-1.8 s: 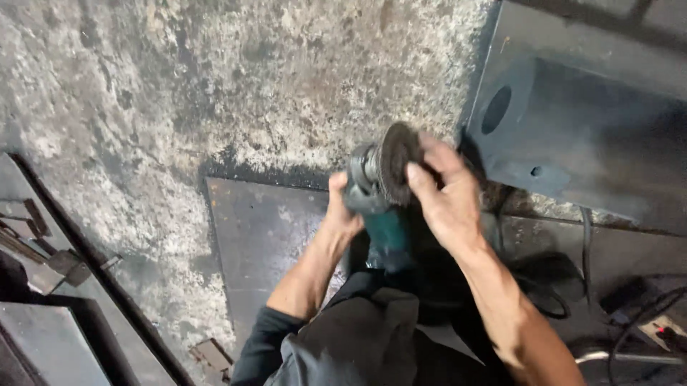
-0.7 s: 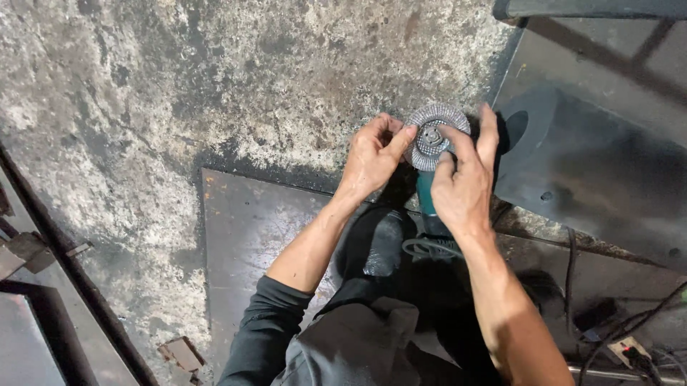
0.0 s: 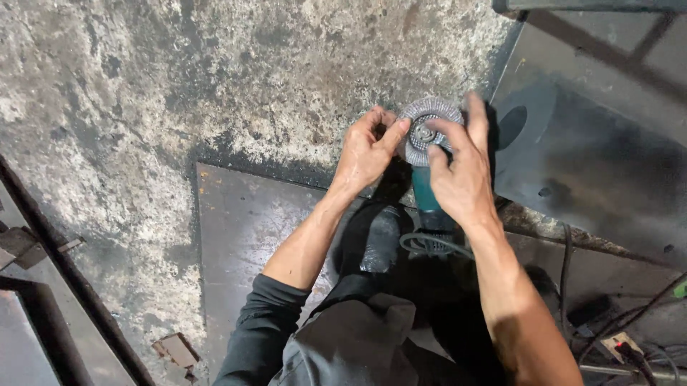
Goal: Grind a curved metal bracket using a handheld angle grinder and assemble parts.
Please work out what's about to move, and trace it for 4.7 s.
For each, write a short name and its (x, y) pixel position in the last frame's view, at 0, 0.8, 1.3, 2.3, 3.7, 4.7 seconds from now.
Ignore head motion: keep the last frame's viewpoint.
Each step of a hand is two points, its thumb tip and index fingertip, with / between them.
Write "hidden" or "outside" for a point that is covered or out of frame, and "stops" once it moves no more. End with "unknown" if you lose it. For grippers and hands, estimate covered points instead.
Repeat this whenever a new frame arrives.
small metal lock nut: (425, 132) (427, 131) (425, 134) (464, 129) (493, 166) (467, 146)
left hand: (407, 121)/(398, 131) (408, 123)/(399, 131) (406, 122)/(399, 130) (405, 125)/(397, 131) (396, 128)/(395, 134) (402, 124)/(396, 129)
right hand: (432, 147)/(436, 123) (415, 151)/(435, 123) (419, 148)/(435, 126) (459, 137)/(469, 131) (502, 167)/(509, 163) (458, 156)/(467, 129)

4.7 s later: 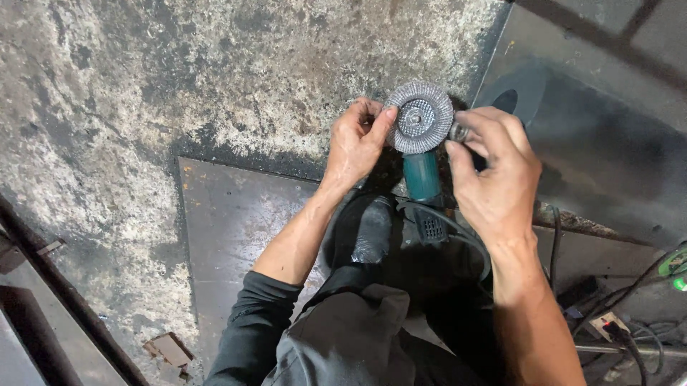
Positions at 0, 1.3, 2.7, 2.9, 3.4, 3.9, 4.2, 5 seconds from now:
teal angle grinder with flap disc: (421, 163) (416, 166) (416, 166) (416, 166) (415, 165) (410, 166) (407, 150) (437, 181)
small metal lock nut: (459, 132) (418, 119) (409, 118) (409, 118) (409, 118) (409, 116) (411, 116) (415, 115)
left hand: (392, 112)/(386, 117) (390, 111)/(382, 116) (388, 112)/(379, 115) (388, 112)/(377, 114) (388, 112)/(377, 115) (388, 112)/(378, 116) (388, 114)/(377, 117) (380, 136)/(370, 119)
right hand: (450, 142)/(459, 114) (411, 133)/(418, 111) (405, 136)/(423, 112) (412, 137)/(422, 119) (430, 132)/(424, 122) (406, 130)/(415, 112) (401, 128)/(418, 119) (444, 213)/(457, 175)

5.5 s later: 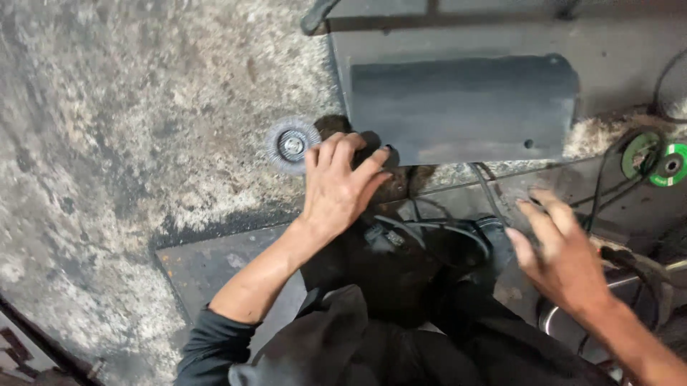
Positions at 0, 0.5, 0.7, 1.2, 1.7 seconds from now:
left hand: (384, 177)/(387, 151) (407, 165)/(417, 139) (391, 168)/(396, 136) (393, 181)/(400, 152) (408, 172)/(415, 145)
right hand: (510, 231)/(522, 201) (507, 232)/(514, 211) (524, 224)/(532, 204) (502, 230)/(502, 213) (499, 237)/(497, 219)

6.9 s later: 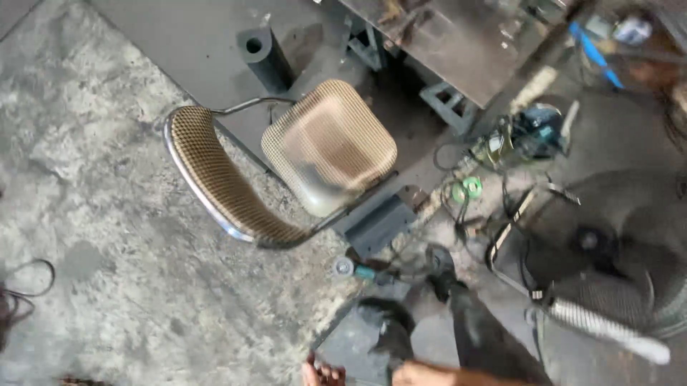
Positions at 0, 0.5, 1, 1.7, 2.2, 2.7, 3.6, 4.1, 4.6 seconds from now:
thin metal rod: hidden hidden (134, 265) outside outside outside hidden hidden outside

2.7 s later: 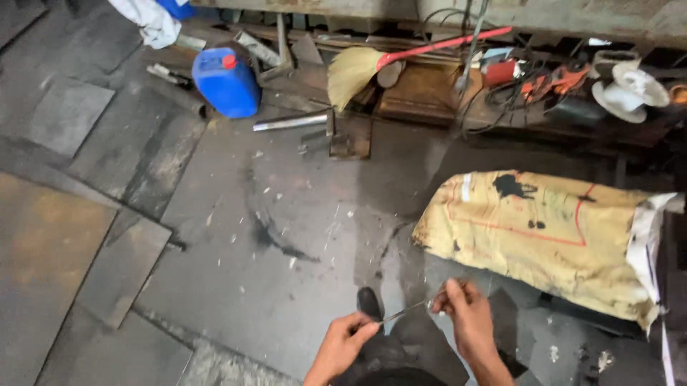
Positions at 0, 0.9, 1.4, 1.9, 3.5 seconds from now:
thin metal rod: (408, 310) hidden hidden outside outside
left hand: (375, 327)/(372, 329) (409, 17)/(400, 33) outside outside outside
right hand: (451, 283)/(444, 289) (550, 65)/(544, 72) unknown

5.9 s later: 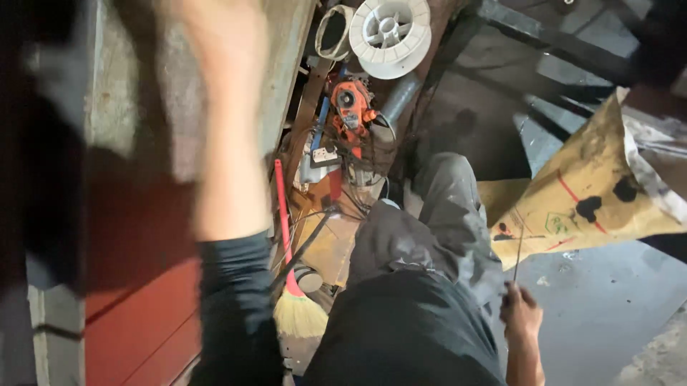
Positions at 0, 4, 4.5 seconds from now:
thin metal rod: (518, 255) (454, 214) hidden
right hand: (510, 280)/(503, 286) (436, 235)/(438, 236) unknown

